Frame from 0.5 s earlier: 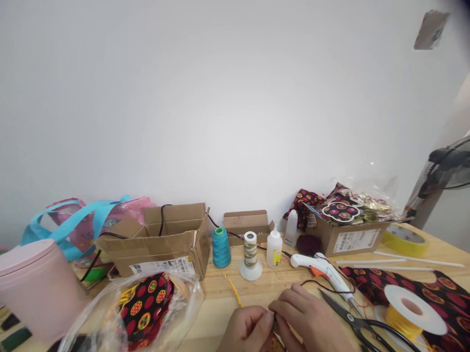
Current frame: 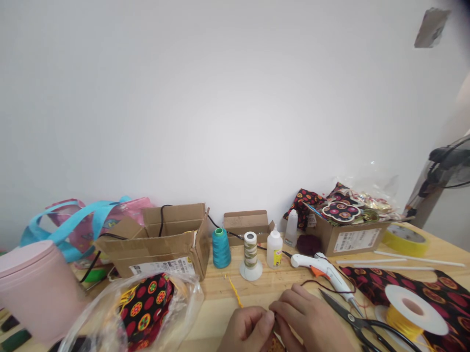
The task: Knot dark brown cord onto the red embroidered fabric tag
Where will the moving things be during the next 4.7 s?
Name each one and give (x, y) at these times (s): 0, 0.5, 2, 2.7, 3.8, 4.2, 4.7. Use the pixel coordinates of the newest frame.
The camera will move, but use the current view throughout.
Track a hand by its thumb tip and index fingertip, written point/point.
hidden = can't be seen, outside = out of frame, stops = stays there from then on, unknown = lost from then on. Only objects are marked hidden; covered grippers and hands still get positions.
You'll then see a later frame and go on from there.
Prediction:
dark brown cord: (274, 313) (275, 312) (273, 311) (267, 304) (261, 302) (264, 307) (266, 309)
red embroidered fabric tag: hidden (275, 345) hidden (269, 344) (265, 342) (268, 346) (270, 348)
right hand: (281, 312)/(275, 323) (283, 309)/(271, 312) (273, 308)/(275, 323) (264, 318)/(258, 307) (269, 318)/(260, 320) (276, 314)/(268, 319) (267, 318)/(265, 303)

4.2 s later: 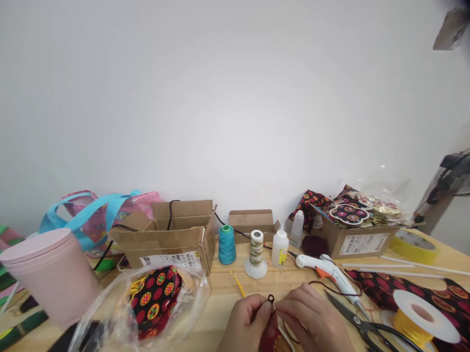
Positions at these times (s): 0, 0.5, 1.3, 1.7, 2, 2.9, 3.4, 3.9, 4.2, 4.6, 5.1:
dark brown cord: (272, 303) (274, 305) (280, 327) (281, 318) (279, 316) (279, 313) (279, 313) (281, 307) (280, 307) (279, 311) (278, 317)
red embroidered fabric tag: (275, 340) (277, 342) (284, 351) (286, 349) (285, 348) stops
left hand: (274, 298)/(274, 320) (278, 301)/(274, 323) (281, 318)/(280, 343) (286, 320)/(280, 347) (285, 322)/(283, 346) (278, 314)/(275, 337) (275, 309)/(275, 328) (280, 305)/(277, 343) (284, 310)/(277, 335) (284, 309)/(280, 337) (285, 316)/(281, 342)
right hand: (284, 310)/(276, 314) (275, 314)/(272, 299) (278, 327)/(279, 327) (278, 327)/(281, 325) (276, 322)/(283, 321) (281, 307)/(278, 304) (278, 317)/(283, 317) (278, 309)/(282, 312) (277, 309)/(283, 311) (279, 310)/(278, 309) (277, 319)/(278, 321)

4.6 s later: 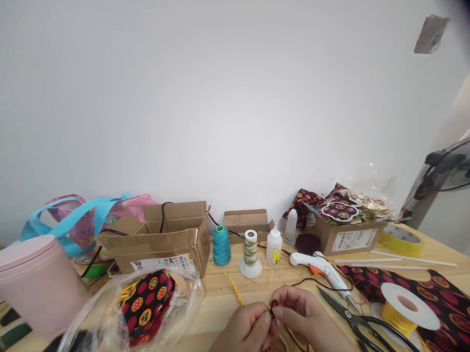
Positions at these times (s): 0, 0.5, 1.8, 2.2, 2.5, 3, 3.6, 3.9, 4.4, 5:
dark brown cord: (271, 310) (270, 316) (274, 304) (271, 303) (276, 315) (262, 295) (277, 319) (270, 303) (268, 302) (267, 309)
red embroidered fabric tag: (275, 344) (277, 344) (273, 337) (271, 336) (273, 342) (264, 337) (274, 349) (270, 342) stops
left hand: (276, 308)/(272, 336) (277, 314)/(273, 341) (273, 311)/(278, 304) (265, 303)/(270, 314) (269, 314)/(274, 334) (259, 296)/(261, 318) (275, 320)/(276, 340) (266, 305)/(268, 327) (264, 303)/(270, 319) (265, 312)/(271, 330)
right hand: (270, 309)/(270, 308) (269, 318)/(270, 320) (271, 305)/(275, 310) (275, 307)/(273, 299) (283, 297)/(283, 309) (271, 308)/(266, 315) (279, 302)/(280, 316) (272, 300)/(276, 316) (273, 305)/(273, 320) (275, 311)/(273, 323)

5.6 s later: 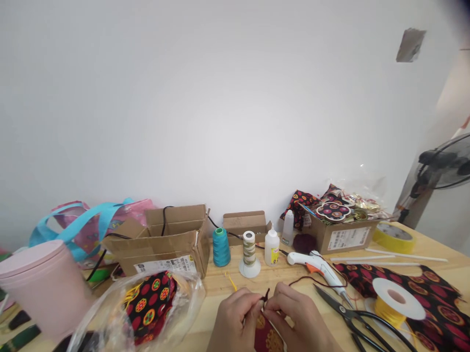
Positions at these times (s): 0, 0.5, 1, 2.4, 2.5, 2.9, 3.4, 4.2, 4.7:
dark brown cord: (264, 298) (270, 306) (276, 312) (275, 310) (271, 304) (264, 299) (264, 297) stops
red embroidered fabric tag: (267, 335) (272, 341) (272, 345) (272, 343) (271, 341) (267, 337) (268, 338) stops
left hand: (259, 300)/(266, 312) (267, 306)/(271, 325) (272, 311)/(276, 331) (270, 308)/(275, 323) (266, 305)/(271, 320) (261, 302)/(267, 307) (262, 299)/(268, 306) (268, 299)/(270, 316) (267, 303)/(270, 300)
right hand: (269, 306)/(269, 320) (274, 297)/(274, 311) (272, 296)/(275, 312) (271, 295)/(272, 310) (270, 295)/(270, 310) (264, 302)/(267, 320) (268, 295)/(268, 306) (268, 292)/(264, 307) (270, 293)/(266, 300)

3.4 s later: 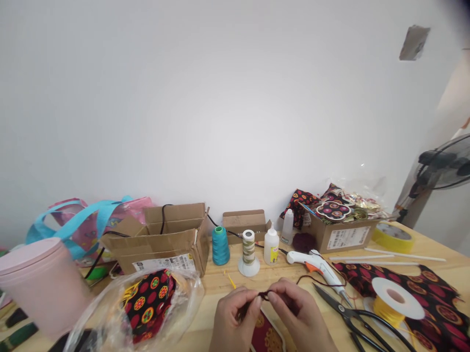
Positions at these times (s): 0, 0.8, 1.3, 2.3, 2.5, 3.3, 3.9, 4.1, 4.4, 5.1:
dark brown cord: (264, 295) (265, 298) (267, 296) (267, 294) (267, 295) (260, 291) (278, 310) (271, 301) (262, 294) (273, 303)
red embroidered fabric tag: (267, 336) (268, 339) (268, 340) (269, 338) (269, 338) (266, 337) (274, 344) (272, 340) (268, 340) (271, 342)
left hand: (262, 298)/(267, 304) (267, 298)/(268, 314) (266, 301)/(269, 298) (266, 300)/(274, 302) (267, 300)/(272, 305) (257, 292)/(262, 301) (272, 311)/(277, 323) (264, 302)/(270, 313) (257, 298)/(263, 308) (267, 306)/(272, 315)
right hand: (267, 294)/(267, 304) (267, 291)/(263, 305) (270, 292)/(265, 299) (272, 292)/(266, 298) (271, 293)/(265, 299) (266, 306)/(265, 320) (275, 291)/(275, 308) (271, 298)/(269, 314) (269, 311)/(270, 330) (272, 293)/(272, 308)

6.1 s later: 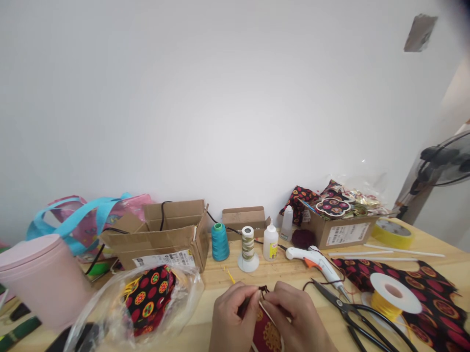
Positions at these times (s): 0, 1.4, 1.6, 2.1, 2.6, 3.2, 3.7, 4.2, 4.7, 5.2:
dark brown cord: (263, 289) (266, 290) (264, 289) (264, 292) (263, 293) (265, 294) (268, 299) (264, 293) stops
left hand: (257, 293)/(264, 297) (268, 295)/(274, 298) (267, 292)/(268, 297) (265, 291)/(267, 291) (268, 294)/(269, 301) (272, 295)/(268, 302) (272, 294)/(267, 307) (267, 291)/(262, 301) (271, 293)/(267, 303) (267, 288)/(264, 296)
right hand: (266, 301)/(264, 319) (265, 296)/(265, 312) (262, 295)/(266, 314) (271, 295)/(263, 295) (275, 301)/(267, 304) (273, 304)/(270, 311) (271, 305)/(274, 313) (275, 305)/(268, 306) (279, 300)/(272, 309) (275, 297)/(271, 303)

